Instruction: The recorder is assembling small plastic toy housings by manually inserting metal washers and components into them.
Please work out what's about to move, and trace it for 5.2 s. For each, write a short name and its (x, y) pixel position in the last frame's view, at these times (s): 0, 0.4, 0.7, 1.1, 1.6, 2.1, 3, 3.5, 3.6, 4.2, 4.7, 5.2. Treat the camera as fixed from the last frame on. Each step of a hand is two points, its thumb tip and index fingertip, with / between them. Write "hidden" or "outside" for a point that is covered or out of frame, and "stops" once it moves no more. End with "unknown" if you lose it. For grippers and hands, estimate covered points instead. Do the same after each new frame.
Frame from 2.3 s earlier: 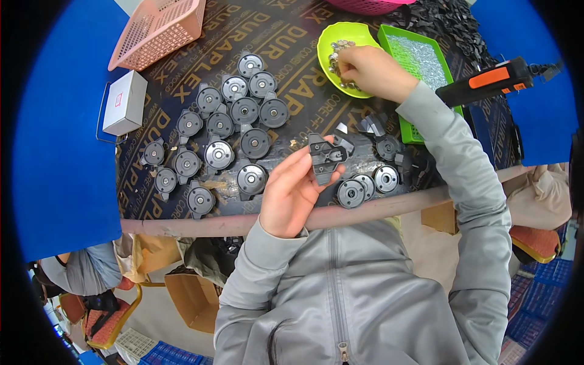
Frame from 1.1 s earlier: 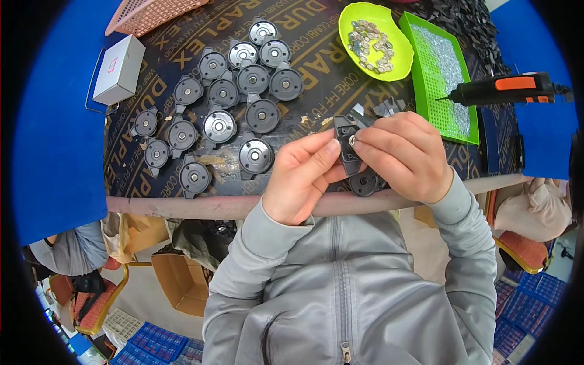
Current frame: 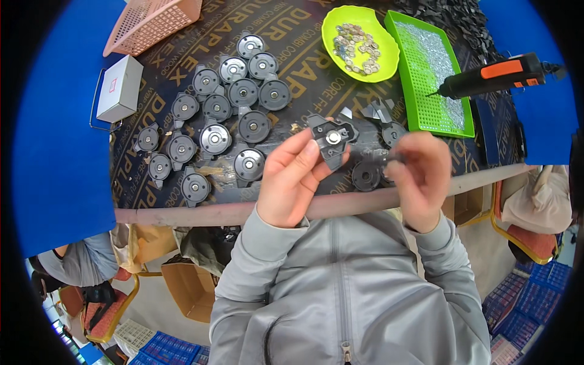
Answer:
dark gray winged plastic housing: (330, 141) (330, 139) (330, 139) (333, 138) (335, 136) (339, 140) (278, 37) stops
dark gray winged plastic housing: (345, 116) (345, 116) (345, 116) (345, 116) (345, 116) (345, 116) (345, 116) (351, 126) (352, 127) (335, 153) (338, 145) (339, 142)
round gray plastic cover disc: (387, 159) (379, 122) (388, 127) (381, 133) (352, 146) (347, 147) (278, 37) stops
left hand: (311, 143)/(329, 124) (311, 144)/(325, 124) (312, 144)/(325, 123) (316, 144)/(328, 124) (324, 149)/(329, 124) (334, 153)/(337, 130) (325, 150)/(338, 143) (329, 150)/(349, 122) (322, 140)/(338, 115) (331, 146)/(341, 138) (323, 140)/(340, 124) (328, 144)/(340, 125)
right hand: (392, 164)/(401, 145) (381, 119)/(378, 113) (385, 126)/(387, 106) (383, 122)/(383, 112) (359, 134)/(362, 125) (354, 137)/(357, 126) (279, 32)/(274, 12) (403, 152)/(397, 142) (398, 159)/(394, 151) (356, 50)/(355, 46) (346, 56)/(350, 51) (366, 116)/(363, 107)

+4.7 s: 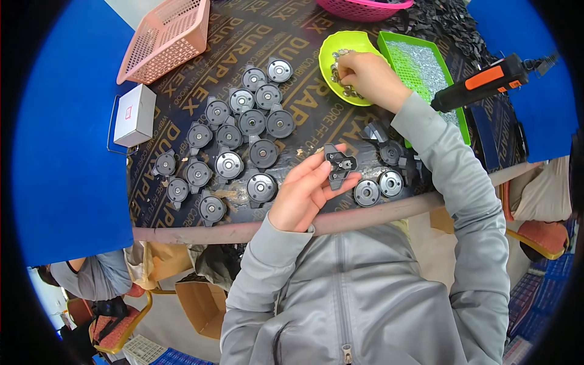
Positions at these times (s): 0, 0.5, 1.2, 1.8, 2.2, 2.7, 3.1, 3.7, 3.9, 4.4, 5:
dark gray winged plastic housing: (373, 132) (373, 132) (373, 132) (373, 132) (373, 132) (373, 132) (373, 132) (372, 133) (373, 132) (350, 125) (350, 125)
round gray plastic cover disc: (391, 152) (391, 152) (391, 152) (391, 152) (391, 152) (391, 152) (391, 152) (391, 152) (391, 152) (392, 157) (403, 176)
left hand: (326, 163)/(342, 147) (330, 166)/(341, 147) (336, 172)/(346, 153) (337, 171)/(347, 151) (326, 173)/(338, 151) (329, 172)/(340, 151) (335, 171)/(343, 150) unknown
right hand: (344, 80)/(348, 75) (362, 139)/(359, 131) (362, 178)/(357, 166) (367, 187)/(356, 172) (433, 324)/(407, 321) (397, 183)/(396, 179) (363, 171)/(359, 163) (384, 124)/(384, 118) (378, 123)/(378, 116) (399, 158)/(399, 143) (398, 181)/(403, 174)

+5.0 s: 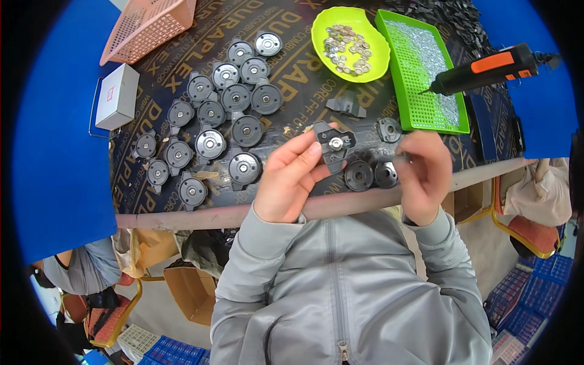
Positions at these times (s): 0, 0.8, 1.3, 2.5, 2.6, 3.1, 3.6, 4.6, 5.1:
dark gray winged plastic housing: (333, 146) (330, 142) (330, 147) (333, 149) (342, 136) (275, 136) stops
dark gray winged plastic housing: (346, 105) (346, 105) (346, 105) (346, 105) (346, 105) (338, 97) (330, 89) (343, 136) (338, 145)
round gray plastic cover disc: (401, 160) (342, 151) (340, 156) (342, 156) (346, 143) (275, 140) stops
left hand: (311, 142)/(324, 124) (322, 150)/(332, 131) (337, 161)/(338, 135) (337, 160)/(329, 128) (339, 157)/(299, 116) (320, 176)/(333, 165) (341, 120)/(349, 94) (355, 143)/(352, 130) (330, 142)/(341, 127)
right hand: (394, 165)/(401, 157) (350, 143)/(351, 131) (347, 151)/(345, 137) (348, 151)/(341, 136) (353, 138)/(347, 122) (294, 111)/(297, 94) (407, 105)/(398, 95) (345, 58)/(344, 52) (353, 61)/(350, 56)

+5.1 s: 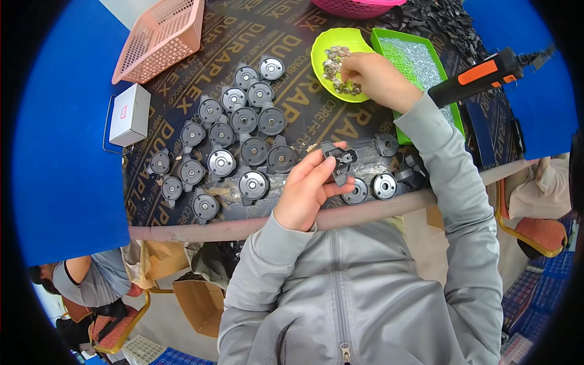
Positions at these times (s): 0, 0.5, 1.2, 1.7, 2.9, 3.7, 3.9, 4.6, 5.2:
dark gray winged plastic housing: (339, 162) (342, 165) (343, 163) (344, 168) (335, 157) (343, 157) (343, 159) (318, 126) (295, 130)
round gray plastic cover disc: (355, 191) (355, 191) (355, 191) (355, 191) (371, 199) (353, 163) (353, 166) (320, 130) (295, 133)
small metal washer insert: hidden hidden (355, 157) (349, 164) (337, 154) hidden hidden hidden hidden
left hand: (331, 160)/(341, 145) (332, 163)/(346, 148) (335, 164)/(347, 147) (338, 168)/(347, 151) (321, 157)/(334, 140) (333, 166)/(339, 150) (338, 169)/(344, 150) (348, 193)/(359, 185) (369, 185)/(373, 172)
right hand: (352, 80)/(349, 76) (340, 75)/(342, 73) (369, 157)/(363, 150) (363, 179)/(357, 166) (381, 205)/(381, 203) (360, 156)/(361, 146) (360, 158)/(362, 148) (325, 128)/(328, 120) (414, 107)/(408, 103)

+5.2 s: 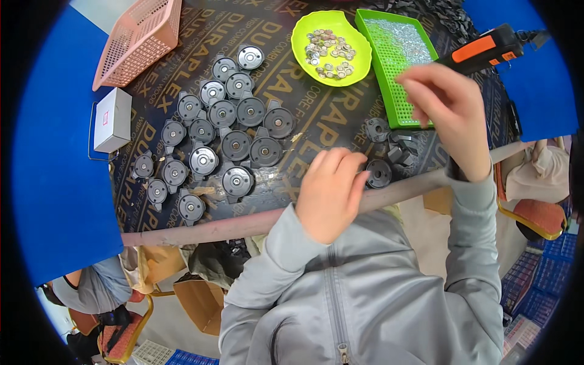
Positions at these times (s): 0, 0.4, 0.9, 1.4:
dark gray winged plastic housing: (402, 148) (409, 151) (366, 156) (319, 163)
round gray plastic cover disc: (377, 130) (368, 137) (354, 147) (346, 147)
left hand: (361, 175)/(364, 161) (390, 165)/(398, 137) (354, 178)/(353, 145) (301, 152)/(321, 142)
right hand: (406, 89)/(399, 84) (417, 155)/(419, 139) (389, 159)/(383, 141) (345, 122)/(338, 111)

